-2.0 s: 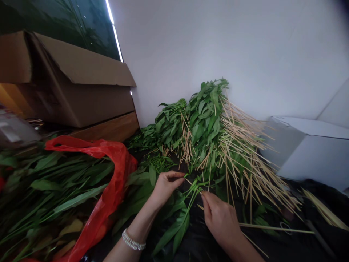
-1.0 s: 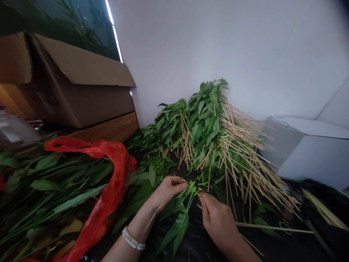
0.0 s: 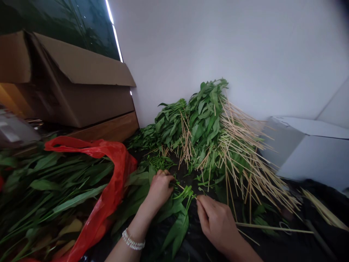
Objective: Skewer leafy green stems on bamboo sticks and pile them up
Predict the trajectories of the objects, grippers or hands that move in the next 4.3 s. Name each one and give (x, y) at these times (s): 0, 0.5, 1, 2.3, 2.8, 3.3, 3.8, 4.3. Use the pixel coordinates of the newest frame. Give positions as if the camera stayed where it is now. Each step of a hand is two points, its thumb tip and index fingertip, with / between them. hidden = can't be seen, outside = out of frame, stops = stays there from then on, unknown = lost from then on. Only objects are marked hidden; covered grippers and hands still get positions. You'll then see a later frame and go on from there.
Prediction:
bamboo skewer with leafy greens: (188, 192) (191, 189) (193, 188) (194, 187) (193, 188) (188, 195) (188, 192) (190, 190)
leafy green stem: hidden (179, 177) (180, 180) (181, 181) (181, 192) hidden hidden hidden
left hand: (172, 185)/(177, 184) (182, 175)/(184, 173) (185, 179)/(186, 175) (185, 176)/(186, 177) (190, 183)/(189, 186) (179, 178)/(181, 178) (173, 189)/(176, 187) (181, 177)/(184, 174)
right hand: (202, 204)/(196, 207) (203, 201)/(199, 203) (204, 198)/(201, 201) (204, 198)/(199, 200) (204, 200)/(198, 200) (201, 206)/(198, 212) (202, 203)/(199, 208) (203, 202)/(200, 207)

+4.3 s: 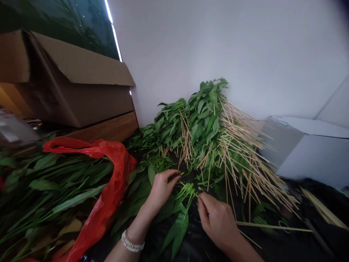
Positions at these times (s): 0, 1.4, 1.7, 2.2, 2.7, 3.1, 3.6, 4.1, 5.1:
bamboo skewer with leafy greens: (190, 190) (192, 187) (193, 187) (191, 187) (190, 189) (190, 191) (187, 198) (184, 202) (194, 189)
leafy green stem: (178, 177) (179, 181) (181, 183) (180, 183) (180, 194) (180, 202) hidden hidden hidden
left hand: (181, 176)/(183, 174) (184, 179)/(185, 176) (184, 181)/(186, 178) (185, 181)/(186, 182) (186, 187)/(186, 190) (188, 189)/(188, 193) (173, 167)/(178, 172) (176, 184)/(178, 174) (182, 176)/(186, 178)
right hand: (202, 201)/(199, 207) (203, 197)/(201, 202) (204, 198)/(200, 201) (203, 199)/(197, 199) (204, 202)/(196, 200) (204, 203)/(196, 202) (199, 207)/(197, 215) (197, 211)/(193, 217) (202, 199)/(199, 203)

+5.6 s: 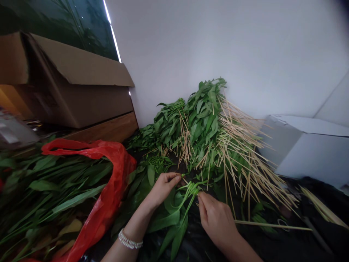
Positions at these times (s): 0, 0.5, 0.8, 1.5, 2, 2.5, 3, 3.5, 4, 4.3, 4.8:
bamboo skewer with leafy greens: (193, 188) (192, 189) (192, 189) (191, 190) (186, 197) (184, 198) (188, 191) (191, 188) stops
left hand: (183, 177)/(186, 183) (184, 179)/(186, 186) (183, 177)/(186, 179) (187, 185)/(187, 186) (179, 176)/(181, 175) (177, 187)/(181, 181) (176, 177)/(179, 174) (180, 175)/(183, 174) (181, 177)/(185, 176) (182, 178)/(185, 179) (183, 179)/(183, 180)
right hand: (201, 199)/(198, 201) (202, 200)/(198, 203) (202, 200)/(196, 201) (201, 201)/(197, 205) (198, 208)/(196, 215) (197, 209)/(194, 216) (199, 203)/(196, 207) (201, 200)/(196, 201) stops

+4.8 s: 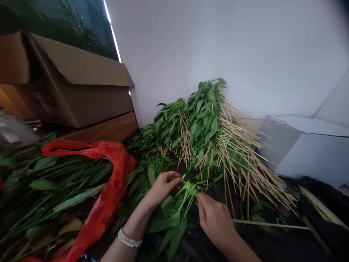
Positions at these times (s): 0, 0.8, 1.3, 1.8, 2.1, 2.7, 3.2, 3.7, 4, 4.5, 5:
bamboo skewer with leafy greens: (190, 188) (184, 193) (175, 210) (184, 191) (189, 186) (189, 186) (189, 187) (188, 185) (188, 186) stops
leafy green stem: hidden hidden hidden (177, 175) (177, 175) (179, 177) (180, 179) (178, 179) (178, 181) (179, 183) (177, 186)
left hand: (183, 179)/(183, 180) (174, 168)/(175, 172) (181, 196)/(183, 188) (179, 176)/(180, 173) (179, 175)/(180, 173) (181, 177)/(180, 176) (182, 180)/(181, 180) (180, 176)/(182, 178) (181, 178)/(181, 181) (182, 179)/(183, 183) (186, 188)/(186, 189)
right hand: (201, 200)/(196, 202) (199, 206)/(194, 211) (193, 222)/(191, 229) (199, 206)/(192, 205) (202, 200)/(195, 198) (203, 200)/(195, 196) (204, 201)/(195, 199) (203, 202)/(194, 198) stops

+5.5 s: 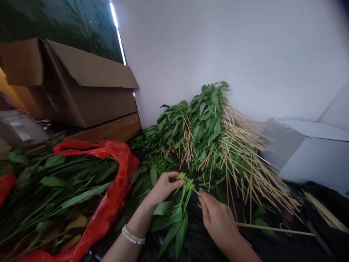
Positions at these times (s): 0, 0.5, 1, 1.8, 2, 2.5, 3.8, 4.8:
bamboo skewer with leafy greens: (188, 183) (211, 152) (189, 160) (182, 105) stops
bamboo skewer: hidden (211, 213) (211, 213) (211, 213) (211, 213) (211, 213) (202, 197) (193, 190)
left hand: (186, 182)/(186, 182) (164, 162)/(165, 176) (179, 185)/(180, 189) (180, 186)/(182, 187) (180, 187)/(183, 188) (180, 184)/(183, 185) (176, 182)/(179, 176) (181, 171)/(186, 170)
right hand: (204, 201)/(196, 195) (225, 186)/(221, 182) (217, 186)/(212, 176) (177, 117)/(181, 113) (180, 125)/(184, 121) (179, 134)/(179, 133) (209, 198)/(208, 203) (205, 200)/(193, 187)

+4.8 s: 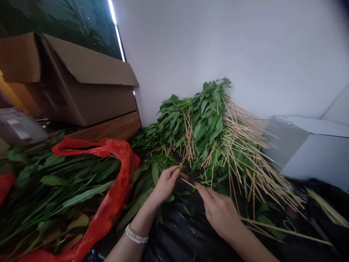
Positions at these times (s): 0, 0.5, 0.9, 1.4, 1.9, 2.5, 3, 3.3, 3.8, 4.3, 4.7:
bamboo skewer: (195, 188) (200, 183) (200, 184) (200, 185) (200, 186) (199, 188) (200, 188) (200, 189) (197, 189) (208, 191) (206, 193)
leafy green stem: (179, 170) (182, 177) (182, 177) (183, 177) (185, 179) (181, 185) (177, 188) (177, 188) (185, 199) stops
left hand: (183, 168)/(188, 167) (186, 172)/(188, 172) (187, 173)/(188, 175) (187, 174)/(189, 177) (189, 176)/(190, 176) (191, 181)/(187, 180) (189, 181)/(188, 176) (187, 177)/(185, 175) (198, 190)/(196, 189) (192, 180)/(192, 174) (186, 170)/(193, 176)
right hand: (208, 198)/(196, 184) (210, 191)/(202, 181) (209, 192)/(202, 182) (210, 192)/(202, 182) (211, 194)/(202, 185) (209, 196)/(200, 186) (208, 195)/(200, 187) (208, 195)/(200, 189) (208, 199)/(197, 191) (222, 190)/(214, 185) (220, 188)/(215, 186)

